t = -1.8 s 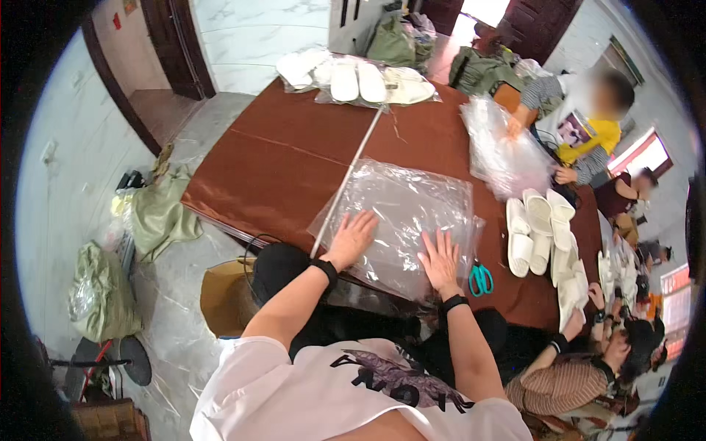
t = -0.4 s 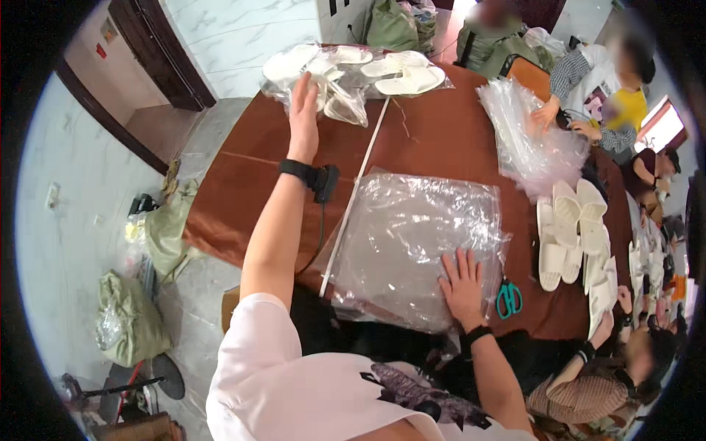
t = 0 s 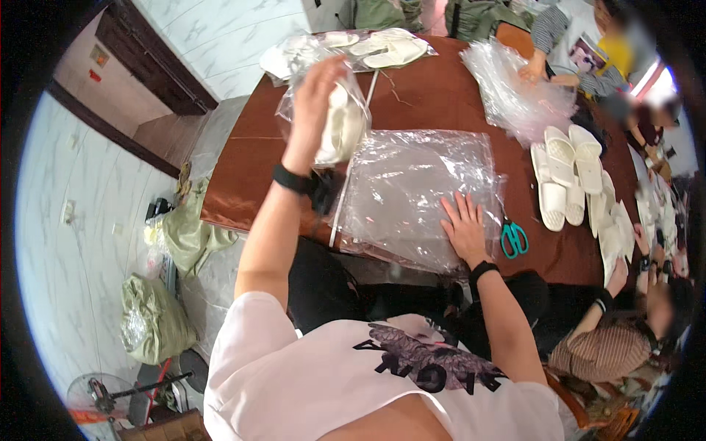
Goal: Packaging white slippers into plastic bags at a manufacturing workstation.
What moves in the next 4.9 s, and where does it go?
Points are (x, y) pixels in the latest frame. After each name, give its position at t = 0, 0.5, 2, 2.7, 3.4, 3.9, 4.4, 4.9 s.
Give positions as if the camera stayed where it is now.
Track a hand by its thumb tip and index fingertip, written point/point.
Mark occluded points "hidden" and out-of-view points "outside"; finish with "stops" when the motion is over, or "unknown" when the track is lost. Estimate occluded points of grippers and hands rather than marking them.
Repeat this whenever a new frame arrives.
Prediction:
white slipper: (331, 130) (408, 202) (509, 156) (432, 234) (471, 222) (476, 231) (538, 229) (594, 210)
white slipper: (352, 121) (399, 160) (473, 153) (435, 180) (444, 187) (459, 192) (482, 190) (554, 187)
clear plastic bag: (328, 114) (419, 191) (487, 105) (420, 197) (422, 185) (417, 199) (406, 182) (424, 191)
left hand: (343, 72)/(350, 61) (409, 199)/(409, 175) (387, 204)/(377, 186) (384, 209)/(371, 192) (366, 198)/(362, 178) (370, 163)/(372, 156) (379, 190)/(376, 168) (381, 193)/(383, 172)
right hand: (445, 222)/(446, 200) (445, 221)/(448, 203) (533, 126)/(531, 105) (459, 165)/(455, 155) (501, 210)/(500, 209) (511, 218)/(510, 218) (576, 230)/(573, 229) (628, 220)/(620, 213)

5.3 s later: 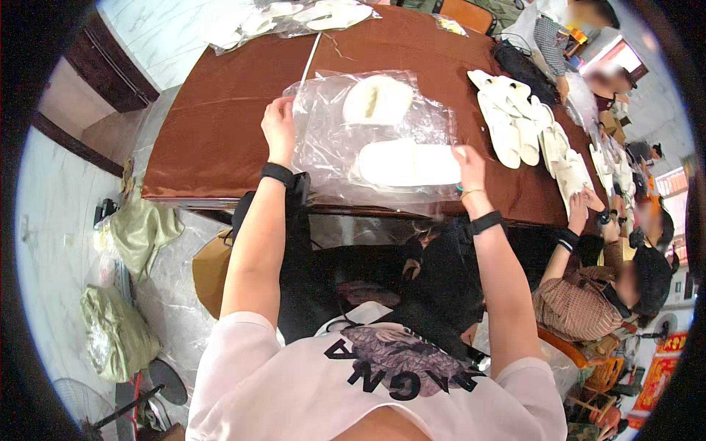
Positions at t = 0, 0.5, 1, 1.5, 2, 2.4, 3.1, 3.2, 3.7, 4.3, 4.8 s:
white slipper: (408, 163) (391, 162) (391, 162) (391, 162) (391, 162) (391, 162) (391, 162) (391, 162) (394, 155) (410, 154) (421, 150)
white slipper: (377, 101) (346, 121) (343, 123) (343, 123) (343, 123) (343, 123) (343, 123) (343, 123) (343, 123) (345, 127) (362, 113)
teal-handled scissors: (468, 176) (467, 173) (468, 168) (424, 183) (377, 183) (410, 171) (488, 181) stops
left hand: (298, 106)/(298, 100) (353, 127)/(358, 117) (353, 162)/(356, 155) (354, 153)/(356, 150) (360, 150)/(358, 147) (354, 130)/(354, 132) (185, 250)/(188, 250) (201, 264)/(203, 264) (209, 207)/(207, 200) (343, 132)/(345, 132) (337, 122)/(341, 120)
right hand: (460, 150)/(460, 148) (475, 170)/(480, 165) (467, 173)/(476, 160) (432, 173)/(416, 173) (388, 160)/(366, 177) (410, 160)/(401, 162) (452, 149)/(454, 147) (432, 149)/(432, 146) (410, 146)/(416, 145) (416, 150)/(428, 153) (424, 178)/(430, 166)

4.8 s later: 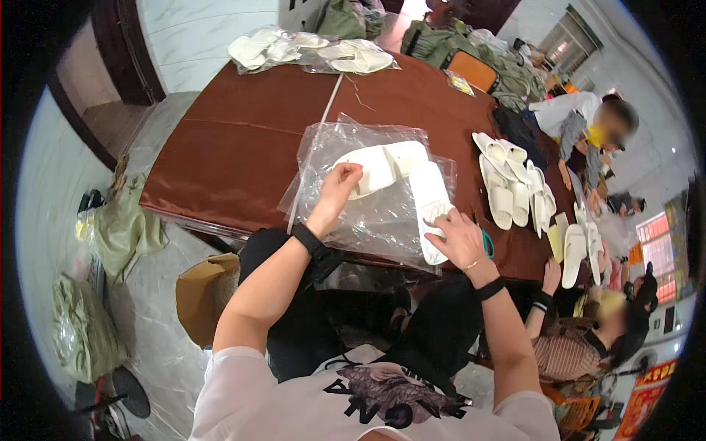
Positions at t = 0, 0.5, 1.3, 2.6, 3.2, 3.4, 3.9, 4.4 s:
white slipper: (431, 209) (407, 211) (436, 230) (561, 173) stops
white slipper: (381, 166) (376, 179) (387, 194) (538, 157) stops
left hand: (359, 172)/(361, 170) (367, 184)/(369, 162) (354, 181)/(358, 162) (357, 217)/(363, 205) unknown
right hand: (432, 236)/(438, 225) (409, 262)/(416, 251) (420, 235)/(423, 217) (437, 231)/(440, 223) stops

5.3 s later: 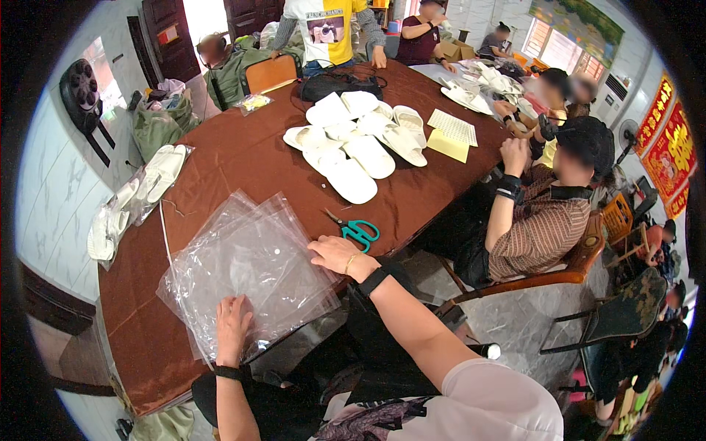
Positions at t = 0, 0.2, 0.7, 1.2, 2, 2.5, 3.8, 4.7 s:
right hand: (314, 262)/(313, 249) (314, 262)/(313, 250) (314, 261)/(313, 250) (314, 262)/(313, 250) (314, 261)/(312, 249) (315, 261)/(312, 248) (325, 256)/(321, 243) (331, 253)/(323, 241)

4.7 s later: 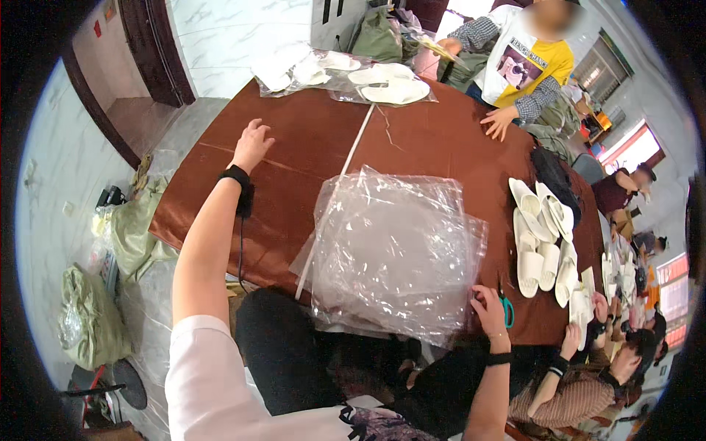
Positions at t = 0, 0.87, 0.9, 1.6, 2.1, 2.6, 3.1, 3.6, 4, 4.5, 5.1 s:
pair of white slippers: (287, 69) (275, 72) (274, 73) (228, 138) (362, 242) (391, 259) (391, 252) (396, 259) (401, 259) (506, 286) (442, 260)
clear plastic bag: (287, 73) (280, 83) (279, 85) (226, 126) (430, 244) (418, 279) (408, 272) (402, 271) (414, 281) (400, 279) (391, 278)
left hand: (271, 141)/(268, 130) (278, 122)/(277, 110) (277, 127)/(277, 115) (202, 68)/(200, 59) (448, 80)/(454, 60) (351, 247)/(348, 225) (349, 255)/(348, 237) (355, 255)/(355, 238) (357, 256)/(357, 239) (354, 254)/(356, 236) (344, 251)/(343, 233)
right hand: (472, 303)/(476, 289) (478, 301)/(485, 295) (478, 300)/(485, 294) (468, 288)/(476, 282) (463, 288)/(471, 280) (491, 277)/(491, 275) (460, 262)/(457, 249) (446, 255)/(441, 247) (443, 264)/(449, 252) (541, 274)/(543, 268) (484, 260)/(493, 251)

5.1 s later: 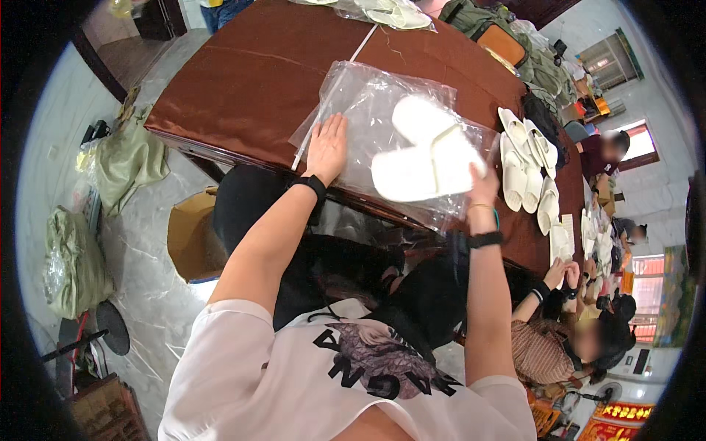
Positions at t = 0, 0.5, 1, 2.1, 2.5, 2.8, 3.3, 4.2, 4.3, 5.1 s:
teal-handled scissors: (493, 219) (493, 219) (493, 219) (491, 204) (433, 166) (398, 149) (401, 149) (401, 144) (397, 140) (490, 214)
pair of white slippers: (432, 154) (440, 162) (400, 168) (394, 169) (388, 167) (382, 168) (378, 162) (369, 156) (370, 157) (386, 158)
left hand: (340, 138)/(340, 121) (347, 133)/(354, 111) (364, 141)/(366, 143) (367, 132)/(371, 136) (362, 131)/(367, 138) (369, 134)/(372, 139) (362, 124)/(366, 133) (367, 119)/(371, 128) (370, 119)/(374, 128) (150, 201)/(158, 202)
right hand: (472, 163)/(480, 162) (482, 179)/(484, 175) (471, 172)/(469, 170) (493, 200)/(489, 200) (434, 174)/(443, 144) (399, 164)/(399, 136) (406, 163)/(409, 139) (401, 158)/(405, 137) (397, 155)/(400, 135) (486, 192)/(493, 192)

